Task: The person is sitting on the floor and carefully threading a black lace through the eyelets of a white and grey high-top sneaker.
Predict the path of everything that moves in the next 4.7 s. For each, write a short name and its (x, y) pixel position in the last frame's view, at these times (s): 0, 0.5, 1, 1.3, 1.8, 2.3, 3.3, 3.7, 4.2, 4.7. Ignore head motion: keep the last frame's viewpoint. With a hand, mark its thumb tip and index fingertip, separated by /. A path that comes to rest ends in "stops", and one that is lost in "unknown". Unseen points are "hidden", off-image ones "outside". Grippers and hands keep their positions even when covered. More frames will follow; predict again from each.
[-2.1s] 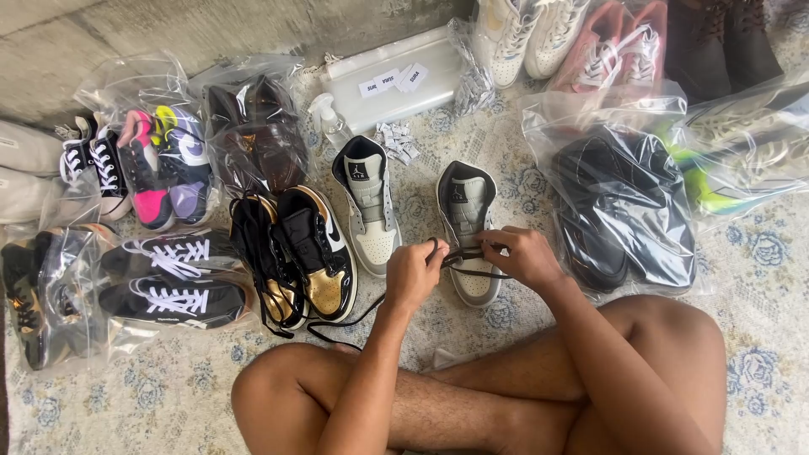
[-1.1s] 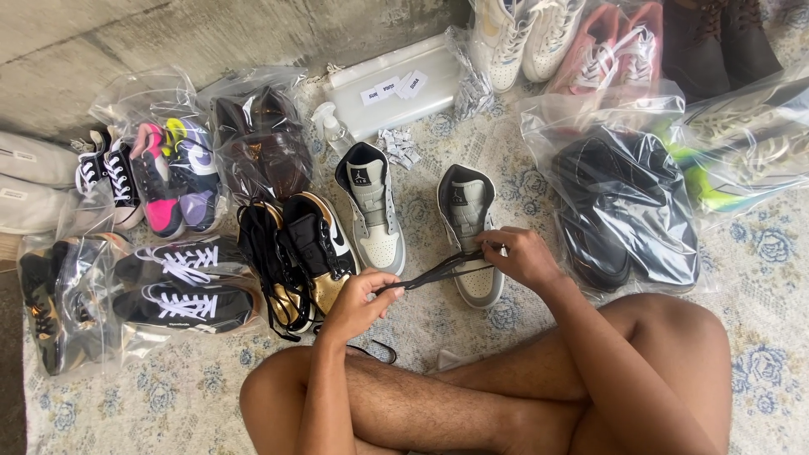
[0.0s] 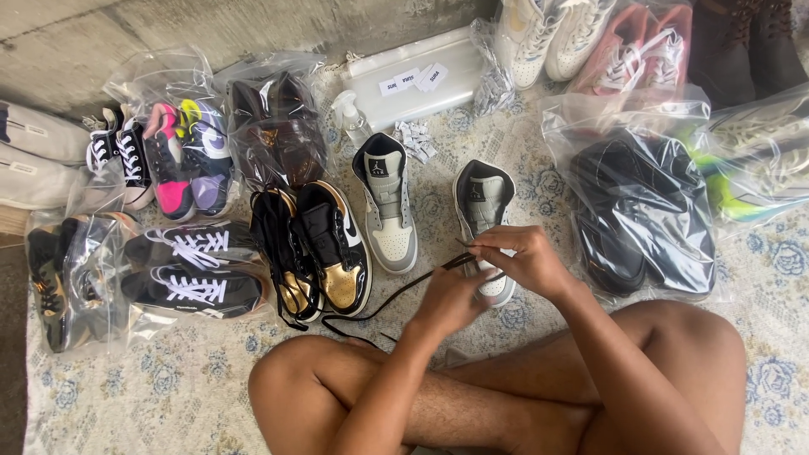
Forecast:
black shoelace: (445, 267) (443, 266) (374, 313) (372, 312) (454, 273) (392, 315) (449, 269) (476, 258) (461, 256) (468, 261)
left hand: (495, 297)/(497, 271) (498, 300)/(506, 277) (506, 298)/(498, 282) (498, 302)/(490, 292) (464, 298)/(453, 306) (537, 318)/(527, 318) (524, 283)/(527, 253) (451, 265)/(449, 270) (447, 256)/(442, 259) (463, 258)/(466, 259)
right hand: (480, 248)/(472, 246) (459, 244)/(451, 241) (373, 288)/(358, 290) (371, 283)/(354, 285) (445, 241)/(438, 234) (397, 279)/(381, 279) (358, 324)/(352, 333) (345, 315)/(343, 319) (517, 263)/(521, 264) (498, 258)/(506, 260)

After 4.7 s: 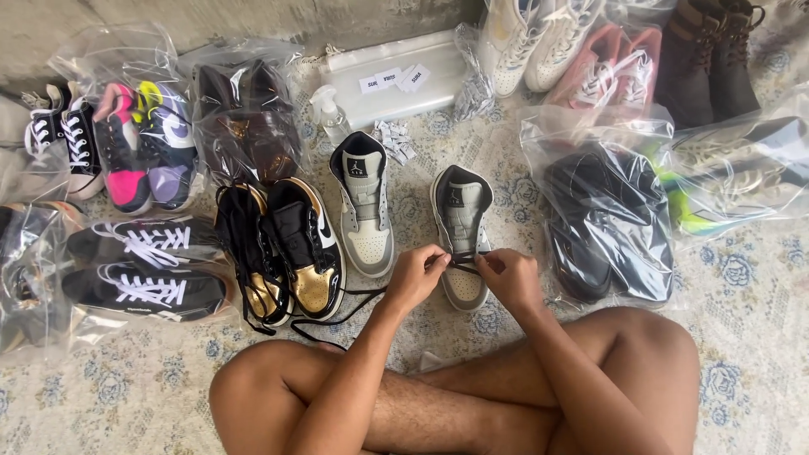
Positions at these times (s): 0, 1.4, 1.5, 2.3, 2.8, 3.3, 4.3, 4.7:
black shoelace: (450, 263) (430, 253) (430, 254) (409, 252) (411, 253) (441, 257) (403, 262) (443, 257)
left hand: (446, 260)/(449, 260) (403, 246)/(405, 251) (397, 243)/(398, 248) (308, 233)/(313, 239) (289, 236)/(293, 239) (433, 248)/(439, 243) (456, 250)/(450, 252) (440, 250)/(435, 252)
right hand: (479, 260)/(486, 262) (475, 258)/(479, 261) (477, 256)/(485, 256) (475, 257)/(489, 260) (475, 254)/(484, 257) (487, 261)/(487, 261) (491, 246)/(487, 256) (488, 247)/(479, 256)

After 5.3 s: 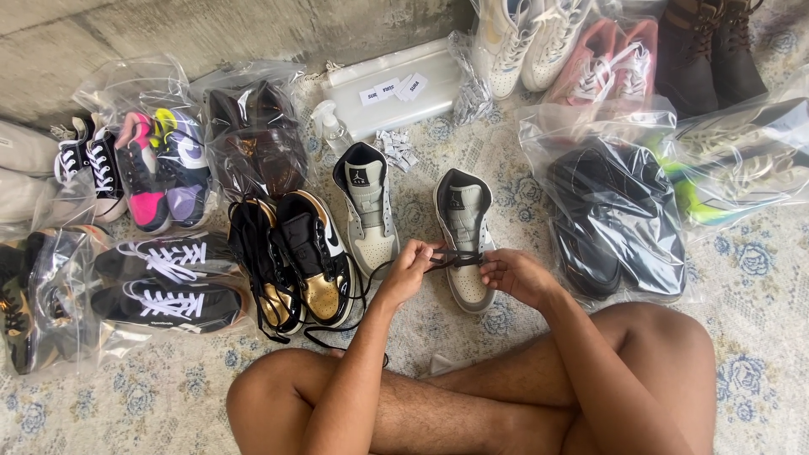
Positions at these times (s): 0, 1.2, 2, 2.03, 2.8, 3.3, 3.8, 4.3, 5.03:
black shoelace: (442, 262) (435, 267) (423, 280) (424, 280) (455, 268) (456, 264) (460, 265) (498, 262) (462, 270)
left hand: (424, 251)/(428, 252) (425, 256)/(423, 263) (489, 316)/(487, 326) (489, 318)/(487, 328) (456, 265)/(444, 268) (451, 268)/(452, 276) (433, 245)/(443, 257) (452, 287)/(461, 292) (433, 233)/(448, 224)
right hand: (488, 253)/(485, 259) (460, 289)/(486, 282) (497, 244)/(486, 248) (500, 242)/(489, 247) (484, 248)/(470, 273) (487, 250)/(477, 262) (508, 240)/(496, 255) (585, 262)/(565, 293) (513, 217)/(489, 214)

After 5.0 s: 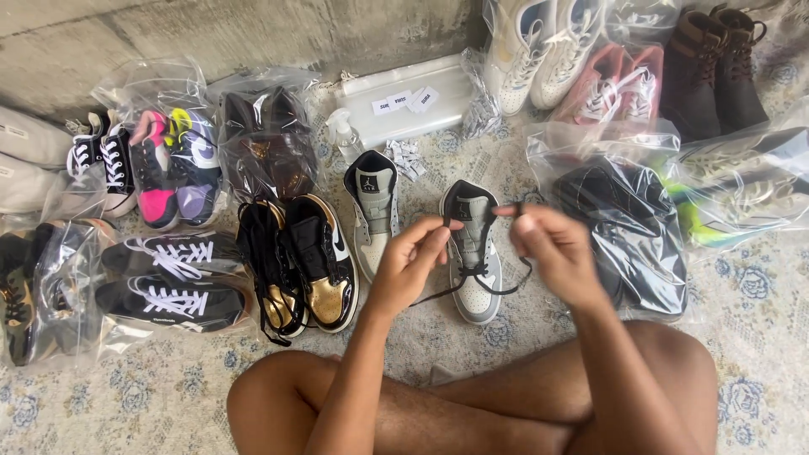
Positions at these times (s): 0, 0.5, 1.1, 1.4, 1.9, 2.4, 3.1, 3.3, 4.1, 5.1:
black shoelace: (473, 272) (470, 274) (468, 270) (468, 271) (414, 273) (406, 296) (481, 271) (541, 293) (457, 267) (470, 272)
left hand: (446, 235)/(460, 228) (465, 285)/(459, 287) (463, 281)/(457, 279) (473, 281)/(464, 280) (402, 288)/(416, 298) (473, 273)/(466, 281) (459, 241)/(455, 247) (537, 254)/(531, 270) (397, 261)/(393, 280) (464, 282)/(462, 291)
right hand: (523, 222)/(501, 219) (481, 280)/(489, 287) (487, 258)/(488, 279) (452, 273)/(461, 289) (395, 279)/(412, 296) (457, 254)/(462, 272) (479, 284)/(483, 284) (473, 297)/(480, 297) (519, 248)/(519, 247) (479, 279)/(483, 291)

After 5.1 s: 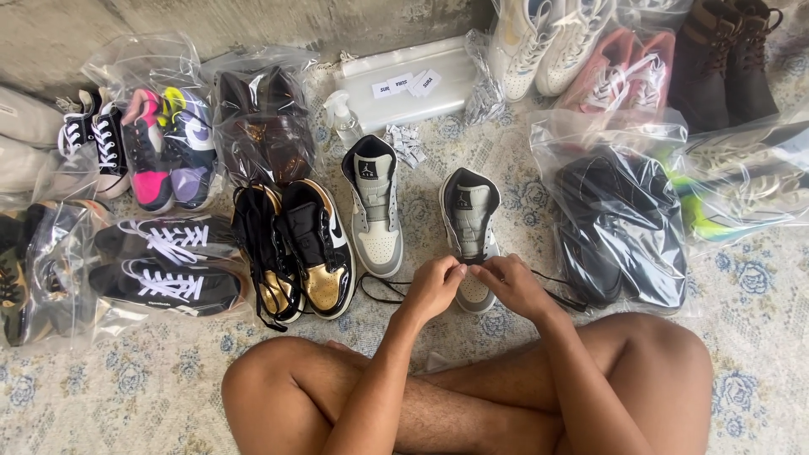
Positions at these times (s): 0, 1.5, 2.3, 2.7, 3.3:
black shoelace: (470, 263) (460, 244) (498, 255) (470, 251) (488, 250)
left hand: (464, 273)/(462, 281) (424, 230)/(437, 219) (384, 243)/(382, 233) (404, 235)/(408, 226) (476, 246)/(487, 232)
right hand: (480, 270)/(482, 282) (503, 256)/(499, 285) (740, 271)/(723, 333) unknown

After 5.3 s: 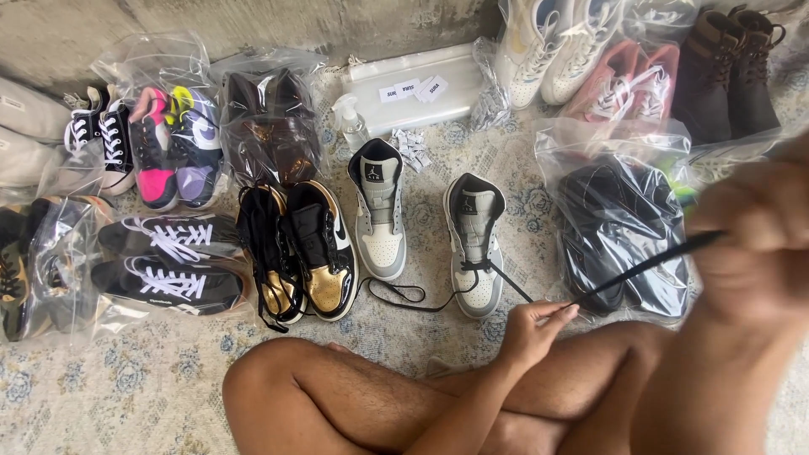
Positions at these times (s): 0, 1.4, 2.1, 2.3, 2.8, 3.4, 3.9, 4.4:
black shoelace: (537, 300) (431, 256) (447, 273) (446, 277) (443, 279) (482, 291) (468, 293) (457, 279)
left hand: (574, 315)/(577, 310) (357, 233)/(366, 230) (290, 229)/(298, 222) (268, 228)/(279, 221) (264, 216)/(276, 208) (395, 242)/(400, 236) (436, 253)/(438, 248) (452, 262)/(451, 258)

